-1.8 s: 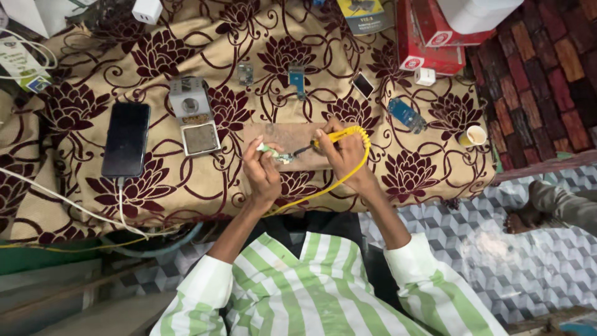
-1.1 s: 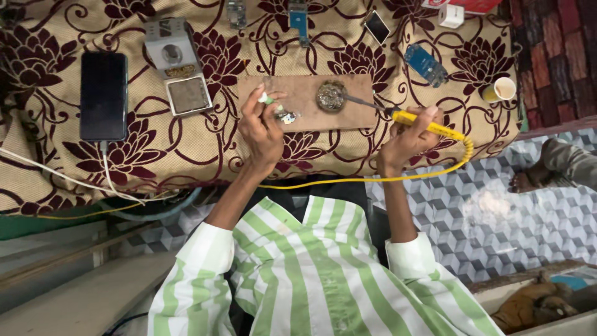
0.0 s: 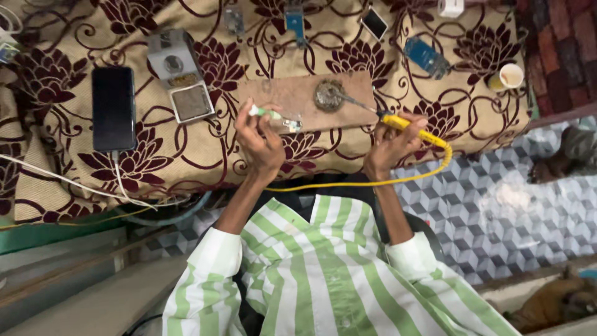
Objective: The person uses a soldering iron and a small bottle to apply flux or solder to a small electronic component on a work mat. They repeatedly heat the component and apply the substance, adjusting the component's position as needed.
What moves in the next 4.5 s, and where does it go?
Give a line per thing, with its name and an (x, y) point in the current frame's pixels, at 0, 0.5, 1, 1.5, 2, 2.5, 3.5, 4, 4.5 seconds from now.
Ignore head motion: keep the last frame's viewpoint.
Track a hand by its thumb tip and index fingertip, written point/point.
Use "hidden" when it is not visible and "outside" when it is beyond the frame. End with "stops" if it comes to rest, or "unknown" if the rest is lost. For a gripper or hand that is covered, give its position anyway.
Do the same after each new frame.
yellow soldering iron: (396, 121) (399, 130) (389, 135) (387, 137) (386, 140) (384, 144) (373, 136) (365, 133) (363, 127)
small green and white bottle-like tool: (265, 113) (278, 120) (277, 116) (280, 116) (271, 113) (274, 112) (265, 112) stops
left hand: (264, 117)/(253, 101) (278, 119)/(272, 110) (278, 117)/(269, 104) (278, 116)/(273, 102) (269, 113)/(261, 99) (273, 113)/(264, 100) (261, 111)/(251, 96) (263, 111)/(252, 95) (263, 116)/(254, 99)
right hand: (426, 125)/(401, 120) (434, 131)/(407, 131) (424, 137)/(401, 135) (420, 137)/(397, 137) (417, 139)/(395, 141) (415, 142)/(393, 143) (404, 133)/(384, 135) (391, 125)/(378, 130) (386, 114)/(372, 122)

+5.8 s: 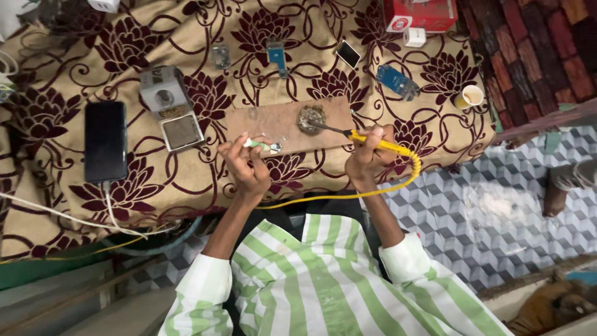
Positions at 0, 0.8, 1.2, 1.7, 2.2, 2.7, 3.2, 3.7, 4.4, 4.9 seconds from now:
yellow soldering iron: (362, 138) (380, 132) (385, 141) (382, 147) (385, 149) (374, 155) (355, 147) (353, 150) stops
small green and white bottle-like tool: (257, 144) (244, 154) (237, 145) (239, 139) (249, 127) (250, 130) (249, 145) (249, 138) (252, 138) (262, 145)
tiny green circuit board: (275, 147) (276, 146) (270, 140) (276, 133) (279, 137) (277, 140) (281, 145) stops
left hand: (257, 145)/(247, 135) (245, 156)/(232, 147) (237, 147)/(223, 137) (240, 139)/(224, 129) (248, 129)/(235, 118) (248, 130)/(238, 120) (250, 148)/(235, 139) (251, 139)/(237, 129) (254, 141)/(241, 132) (262, 145)/(254, 137)
right hand: (379, 129)/(367, 135) (405, 125)/(389, 131) (412, 134)/(394, 138) (407, 143)/(395, 145) (410, 143)/(400, 146) (404, 150)/(382, 155) (383, 148)/(362, 148) stops

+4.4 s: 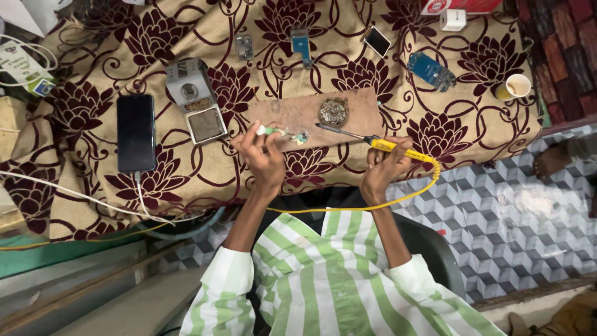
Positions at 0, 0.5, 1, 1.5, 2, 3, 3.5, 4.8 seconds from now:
yellow soldering iron: (381, 144) (379, 148) (377, 140) (375, 141) (376, 142) (375, 139) (363, 134) (351, 135)
small green and white bottle-like tool: (270, 131) (280, 138) (279, 133) (279, 134) (277, 134) (280, 135) (279, 134) (284, 123)
left hand: (272, 133)/(258, 124) (281, 137)/(272, 130) (281, 136)/(276, 127) (276, 137)/(269, 127) (276, 137)/(270, 128) (279, 136)/(273, 130) (277, 134)/(272, 126) (290, 131)/(272, 108)
right hand: (412, 145)/(390, 145) (410, 141)/(387, 146) (403, 131)/(387, 137) (402, 132)/(389, 139) (404, 132)/(389, 138) (401, 127)/(386, 135) (382, 118)/(367, 131) (353, 118)/(347, 131)

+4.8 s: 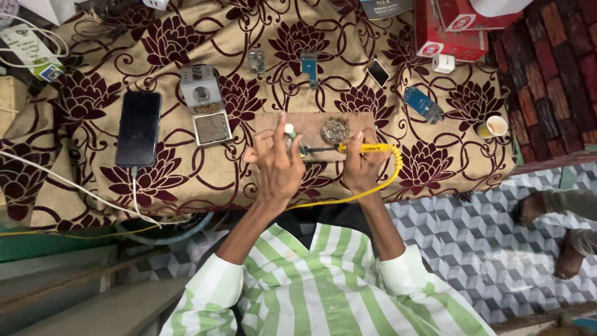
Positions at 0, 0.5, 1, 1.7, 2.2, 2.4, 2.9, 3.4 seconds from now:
yellow soldering iron: (353, 148) (349, 148) (348, 149) (347, 149) (343, 154) (343, 152) (381, 155) (383, 145)
small green and white bottle-like tool: (291, 133) (285, 146) (284, 146) (286, 150) (288, 149) (295, 150) (281, 149) (279, 149)
left hand: (296, 141)/(283, 118) (288, 145)/(291, 139) (285, 146)/(289, 140) (286, 150)/(293, 147) (286, 153)/(294, 143) (287, 160)/(295, 149) (282, 148)/(286, 144) (282, 150)/(284, 143)
right hand: (356, 133)/(348, 145) (349, 133)/(344, 146) (349, 133)/(347, 147) (348, 133)/(346, 149) (338, 140)/(340, 154) (340, 139)/(341, 152) (405, 153)/(385, 153) (403, 138)/(386, 142)

